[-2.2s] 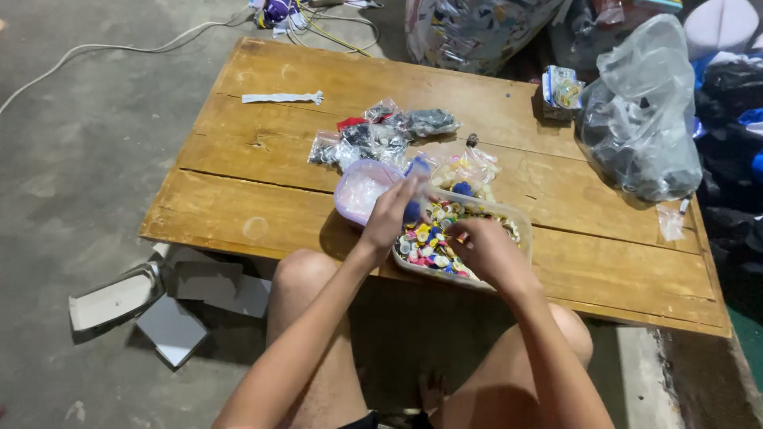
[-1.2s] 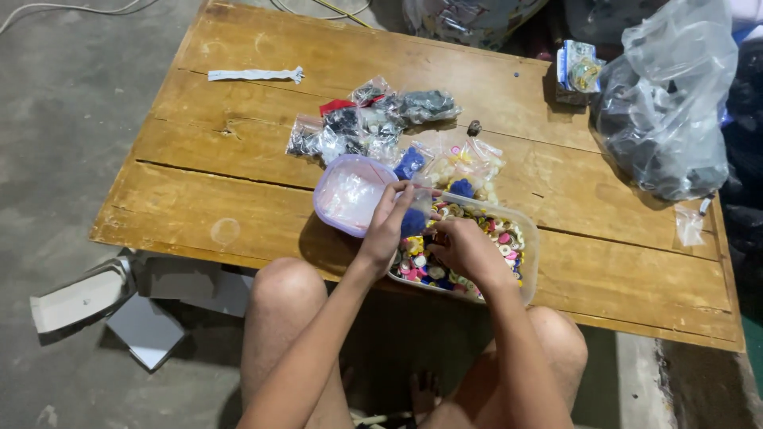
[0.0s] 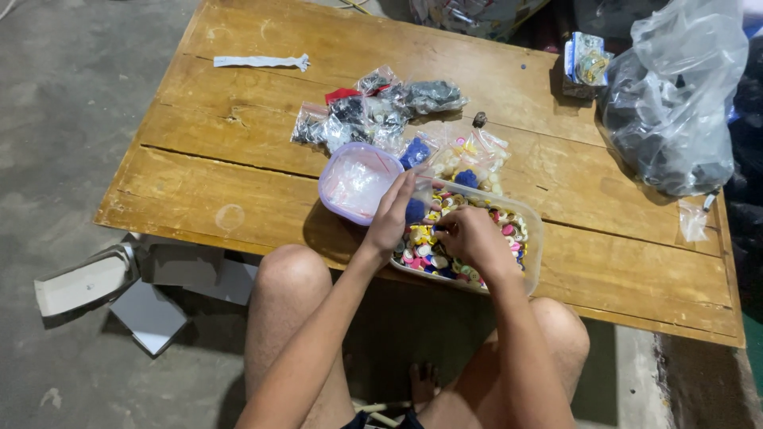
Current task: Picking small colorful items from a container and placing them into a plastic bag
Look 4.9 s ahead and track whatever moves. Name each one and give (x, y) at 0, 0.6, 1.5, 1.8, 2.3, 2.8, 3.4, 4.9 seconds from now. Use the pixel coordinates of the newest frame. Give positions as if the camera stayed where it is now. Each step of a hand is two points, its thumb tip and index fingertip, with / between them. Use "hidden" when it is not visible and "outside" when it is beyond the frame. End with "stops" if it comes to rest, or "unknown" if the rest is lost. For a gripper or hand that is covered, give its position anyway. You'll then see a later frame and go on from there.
left hand: (419, 174)/(437, 164) (415, 177)/(431, 166) (416, 177)/(433, 167) (425, 183)/(438, 172) (430, 186)/(443, 184) (442, 191)/(449, 192) (444, 194)/(447, 193) (438, 213)/(438, 198)
right hand: (440, 238)/(436, 227) (446, 233)/(438, 228) (440, 235)/(434, 228) (458, 190)/(457, 181) (462, 193)/(461, 182) (467, 194)/(461, 179) (460, 199)/(452, 185) (445, 211)/(452, 180)

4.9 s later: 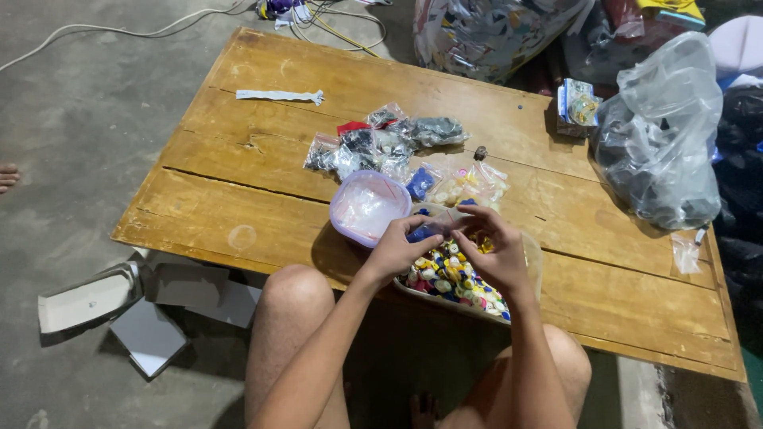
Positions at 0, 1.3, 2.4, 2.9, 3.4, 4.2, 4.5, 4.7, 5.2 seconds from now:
small clear zip bag of blue buttons: (434, 226) (433, 233) (413, 214) (420, 217) (412, 214) (410, 215) (414, 219) (412, 216) (406, 215)
left hand: (443, 238)/(443, 223) (443, 242)/(443, 224) (397, 188)/(423, 184) (420, 202)/(426, 184) (395, 189)/(416, 185) (405, 194)/(424, 184) (405, 193)/(423, 189) (403, 192)/(417, 189) (392, 188)/(418, 186)
right hand: (450, 235)/(457, 206) (451, 242)/(458, 208) (442, 246)/(441, 234) (418, 269)/(419, 235) (428, 258)/(425, 235) (457, 256)/(453, 240) (435, 259)/(420, 237) (420, 246)/(411, 240) (413, 265)/(406, 249)

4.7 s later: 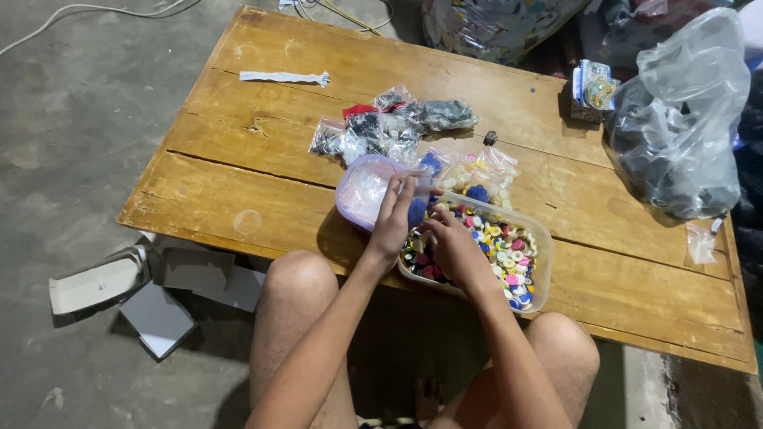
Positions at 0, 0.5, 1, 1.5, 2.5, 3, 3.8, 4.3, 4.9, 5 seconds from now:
small clear zip bag of blue buttons: (418, 203) (412, 202) (414, 202) (414, 203) (436, 217) (417, 202) (417, 206) stops
left hand: (409, 178)/(424, 174) (398, 173)/(424, 172) (398, 174)/(422, 174) (401, 176)/(429, 178) (437, 197)/(451, 199) (441, 199)/(431, 183) (443, 204)/(426, 187) (444, 204)/(429, 187) (450, 214)/(431, 185) (449, 212)/(431, 187)
right hand: (426, 234)/(417, 227) (419, 253)/(412, 237) (433, 227)/(434, 208) (411, 234)/(415, 230) (479, 195)/(473, 186) (464, 243)/(460, 235) (454, 238)/(449, 234) (447, 241)/(444, 237) (439, 249)/(441, 242) (439, 249)/(442, 241)

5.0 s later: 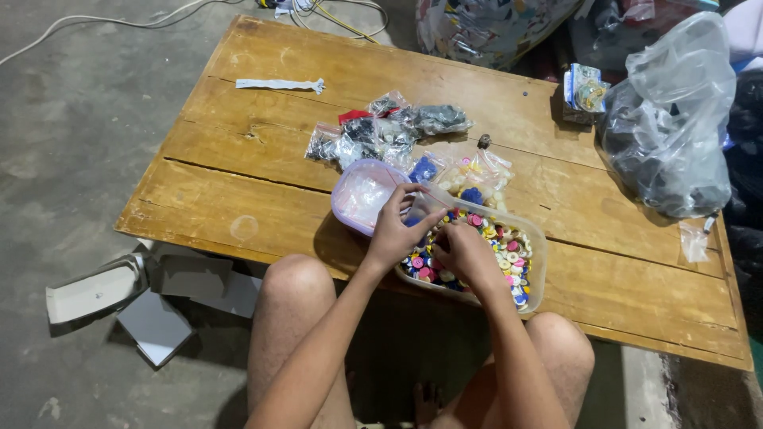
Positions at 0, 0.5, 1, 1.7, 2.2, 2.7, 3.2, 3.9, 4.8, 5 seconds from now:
small clear zip bag of blue buttons: (417, 210) (424, 213) (437, 217) (425, 210) (420, 214) (430, 217) (437, 222) (438, 221) (438, 212) (435, 214)
left hand: (444, 214)/(426, 189) (452, 222)/(434, 191) (459, 232)/(451, 198) (434, 202)/(439, 187) (416, 187)/(434, 184) (434, 201)/(441, 195) (457, 234)/(451, 198) (457, 231)/(453, 198) (451, 218)/(446, 208) (445, 228)/(441, 203)
right hand: (436, 251)/(439, 243) (461, 205)/(465, 199) (465, 205)/(462, 194) (443, 230)/(448, 229) (436, 233)/(435, 227) (452, 210)/(453, 202) (461, 209)/(468, 202) (454, 211)/(465, 202) (447, 213)/(454, 216) (449, 216)/(452, 217)

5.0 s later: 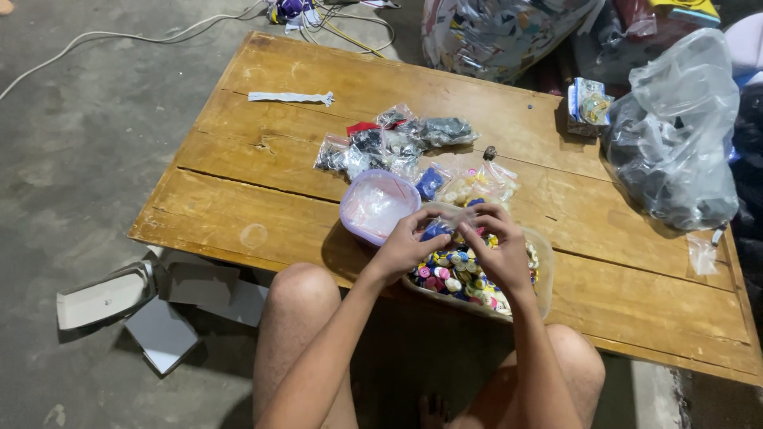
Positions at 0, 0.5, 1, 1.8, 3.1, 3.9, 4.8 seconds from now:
small clear zip bag of blue buttons: (444, 224) (444, 223) (445, 223) (443, 223) (447, 227) (444, 227) (427, 230)
left hand: (454, 238)/(450, 212) (455, 231)/(450, 206) (449, 230)/(449, 207) (450, 229)/(447, 216) (449, 232)/(445, 204) (453, 242)/(441, 227) (441, 218)/(437, 209)
right hand: (457, 226)/(460, 227) (453, 234)/(458, 223) (451, 234)/(453, 227) (447, 234)/(451, 226) (450, 242)/(449, 229) (459, 227)/(460, 230) (478, 243)/(476, 231)

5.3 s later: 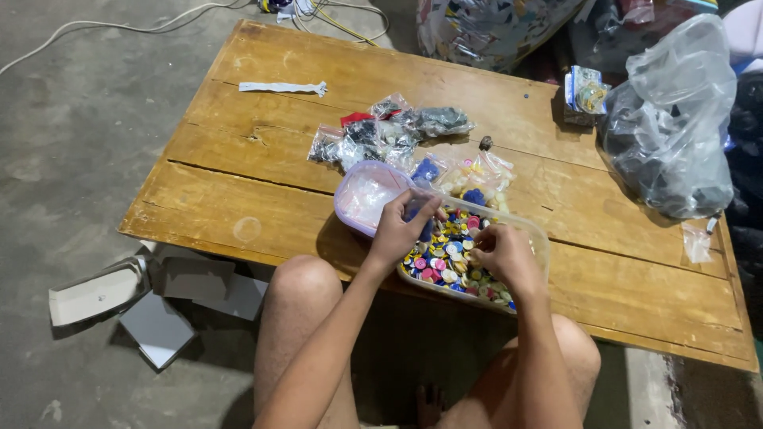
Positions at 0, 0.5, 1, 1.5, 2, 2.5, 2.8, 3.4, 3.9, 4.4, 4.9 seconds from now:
small clear zip bag of blue buttons: (421, 218) (422, 218) (421, 214) (427, 213) (425, 216) (422, 213) (425, 217) (431, 220) (437, 220) stops
left hand: (439, 199)/(438, 200) (424, 185)/(432, 196) (420, 182)/(429, 193) (421, 184)/(427, 187) (421, 186)/(428, 186) (422, 185)/(434, 183) (430, 192)/(441, 192) (426, 191)/(443, 191) (435, 198)/(447, 198) (467, 223)/(465, 204) (463, 222)/(461, 202)
right hand: (474, 255)/(474, 242) (449, 242)/(449, 232) (453, 242)/(453, 239) (419, 241)/(421, 245) (415, 260)/(420, 252) (436, 234)/(434, 233) (459, 232)/(446, 220) (465, 212)/(454, 210) (480, 207)/(469, 206) (481, 204)/(473, 230) (500, 207)/(490, 214)

